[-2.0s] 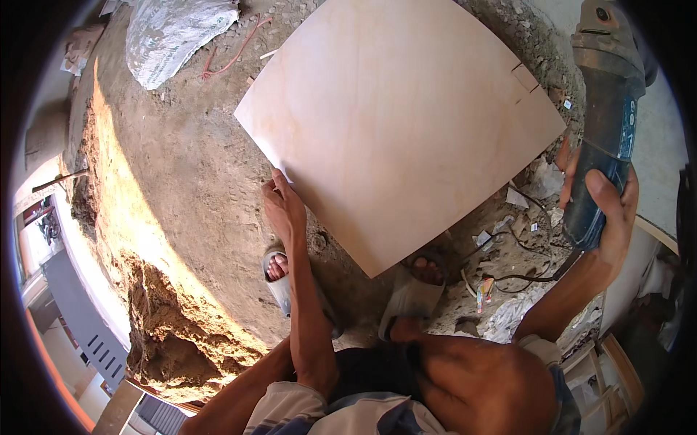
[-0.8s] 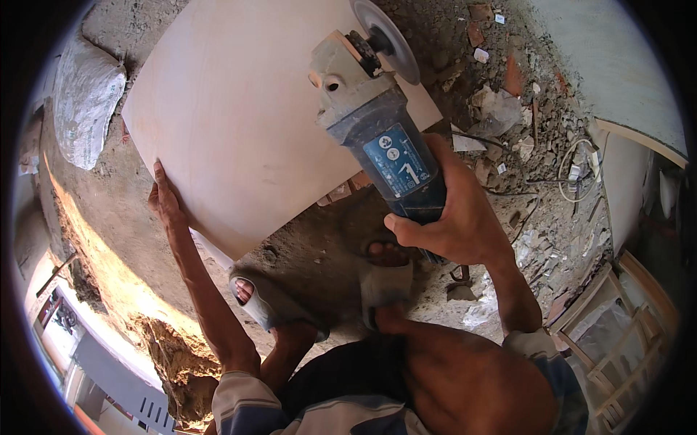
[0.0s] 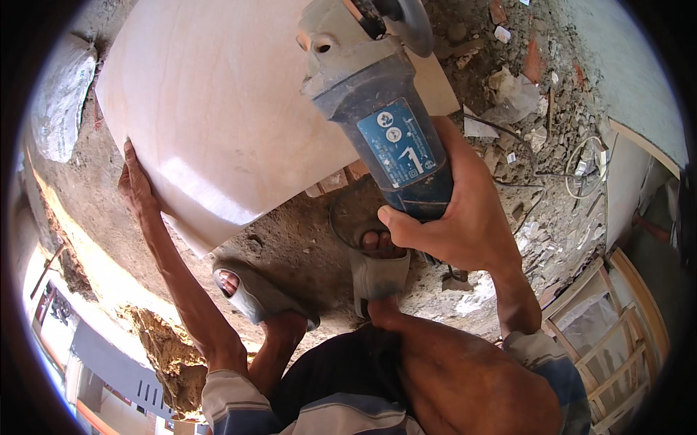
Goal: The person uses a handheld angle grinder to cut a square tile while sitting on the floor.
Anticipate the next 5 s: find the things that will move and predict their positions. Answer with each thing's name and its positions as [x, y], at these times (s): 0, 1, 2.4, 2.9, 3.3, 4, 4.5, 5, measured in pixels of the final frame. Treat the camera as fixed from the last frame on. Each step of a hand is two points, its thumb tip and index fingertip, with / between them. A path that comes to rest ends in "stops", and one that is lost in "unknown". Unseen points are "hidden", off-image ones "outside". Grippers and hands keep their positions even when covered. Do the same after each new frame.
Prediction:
blue angle grinder: [383, 122] [370, 127] [383, 143] [385, 141] stops
large beige square tile: [256, 82] [261, 70] [242, 144] stops
left hand: [130, 142]/[140, 145] [147, 133]/[138, 149] [368, 135]/[331, 105] [370, 139]/[333, 107] [371, 138]/[334, 105] [377, 139]/[334, 107] stops
right hand: [388, 216]/[399, 138] [365, 232]/[388, 156] [367, 228]/[393, 159] [368, 229]/[394, 162] [365, 228]/[392, 161] [364, 229]/[389, 158] [366, 225]/[390, 162] [366, 224]/[390, 157]

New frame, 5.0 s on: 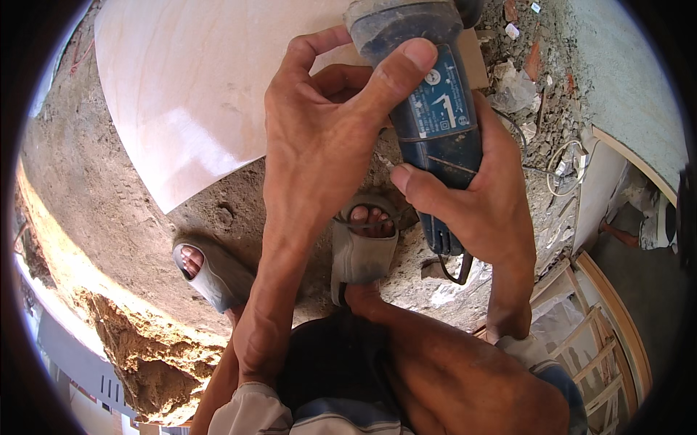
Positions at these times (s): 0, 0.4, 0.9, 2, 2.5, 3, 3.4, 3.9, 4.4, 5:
blue angle grinder: [427, 80] [427, 78] [429, 77] [431, 86] [431, 94] [431, 92] [433, 96] [433, 93] [433, 91] [431, 87]
left hand: [441, 60]/[360, 48] [438, 57]/[363, 46] [438, 56]/[361, 47] [441, 64]/[362, 54] [438, 66]/[362, 59] [434, 75]/[358, 58] [435, 82]/[362, 61] [432, 83]/[363, 58] [434, 81]/[362, 58] [434, 73]/[363, 55]
right hand: [396, 172]/[417, 108] [398, 170]/[417, 107] [403, 171]/[421, 111] [405, 179]/[423, 107] [409, 186]/[432, 112] [408, 187]/[434, 111] [408, 193]/[436, 118] [408, 190]/[435, 118] [407, 187]/[436, 116] [407, 184]/[435, 114]

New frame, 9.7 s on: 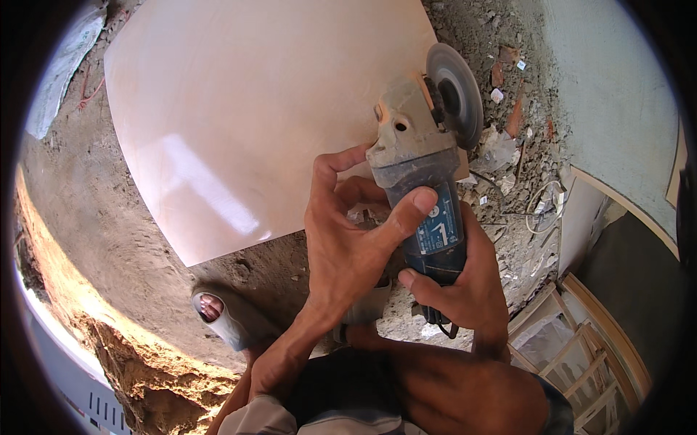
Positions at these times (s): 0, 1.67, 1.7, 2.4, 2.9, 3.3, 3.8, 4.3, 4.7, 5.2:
blue angle grinder: [423, 196] [528, 180] [530, 179] [566, 193] [588, 182] [560, 140] [433, 18] [411, 0] stops
large beige square tile: [274, 102] [278, 92] [277, 92] [252, 138] [278, 157] [288, 158] [328, 134] [345, 126] [375, 107] [375, 107]
left hand: [431, 193]/[368, 155] outside/[159, 4] outside/[156, 5] [104, 106]/[105, 135] [129, 200]/[158, 220] [176, 225]/[212, 234] [211, 215]/[240, 237] [210, 191]/[214, 228] [189, 150]/[137, 152] [452, 1]/[378, 8]
right hand: [406, 275]/[426, 206] [490, 265]/[506, 197] [491, 266]/[507, 197] [526, 277]/[535, 209] [529, 280]/[545, 203] [501, 238]/[518, 169] [414, 95]/[429, 62] [403, 59]/[415, 44] [402, 54]/[411, 43] [401, 48]/[409, 32]

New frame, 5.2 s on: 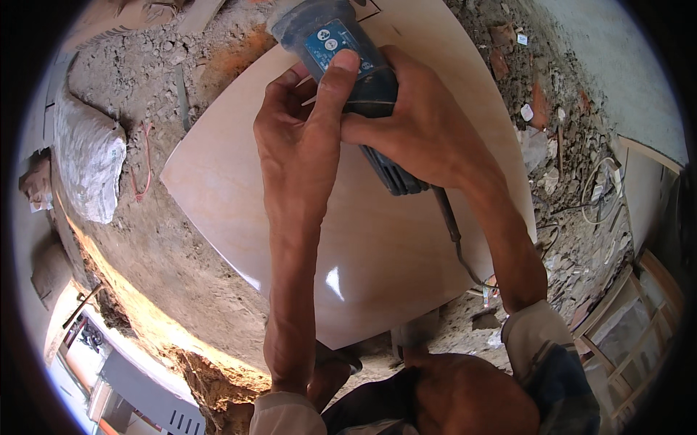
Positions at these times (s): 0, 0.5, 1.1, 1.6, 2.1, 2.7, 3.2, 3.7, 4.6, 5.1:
left hand: [353, 53]/[321, 74] [356, 52]/[328, 72] [358, 53]/[328, 76] [357, 49]/[325, 71] [357, 53]/[327, 76] [348, 43]/[318, 69] [354, 50]/[324, 74] [343, 43]/[323, 66] [353, 44]/[313, 69] [357, 41]/[317, 67]
right hand: [339, 125]/[362, 83] [347, 125]/[364, 85] [350, 124]/[367, 86] [346, 117]/[364, 84] [350, 125]/[367, 90] [345, 114]/[357, 87] [350, 121]/[366, 93] [340, 109]/[351, 93] [343, 109]/[353, 93] [347, 110]/[355, 97]

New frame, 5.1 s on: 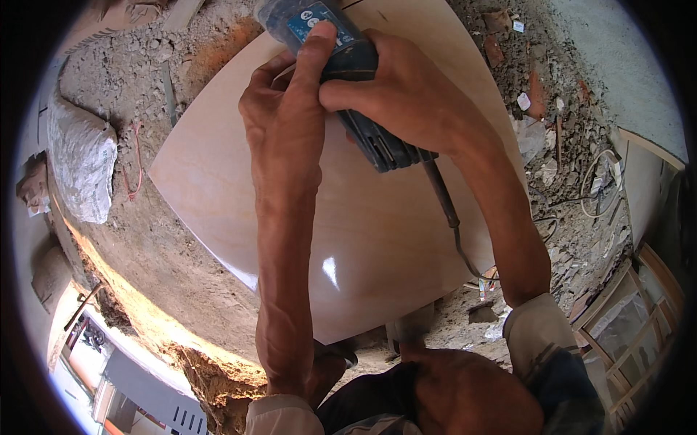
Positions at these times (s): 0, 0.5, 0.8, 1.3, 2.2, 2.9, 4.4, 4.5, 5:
blue angle grinder: [323, 33] [325, 35] [327, 37] [327, 38] [329, 39] [332, 39] [302, 44] [303, 42] [309, 43]
left hand: [332, 28]/[298, 58] [335, 32]/[297, 62] [338, 34]/[299, 65] [339, 36]/[301, 64] [341, 36]/[304, 65] [344, 38]/[307, 65] [306, 47]/[280, 61] [304, 46]/[283, 59] [314, 40]/[287, 63]
right hand: [326, 101]/[336, 87] [329, 102]/[337, 89] [329, 101]/[341, 94] [334, 104]/[343, 92] [331, 106]/[346, 94] [339, 103]/[345, 90] [291, 113]/[331, 84] [294, 114]/[329, 86] [308, 111]/[337, 84]

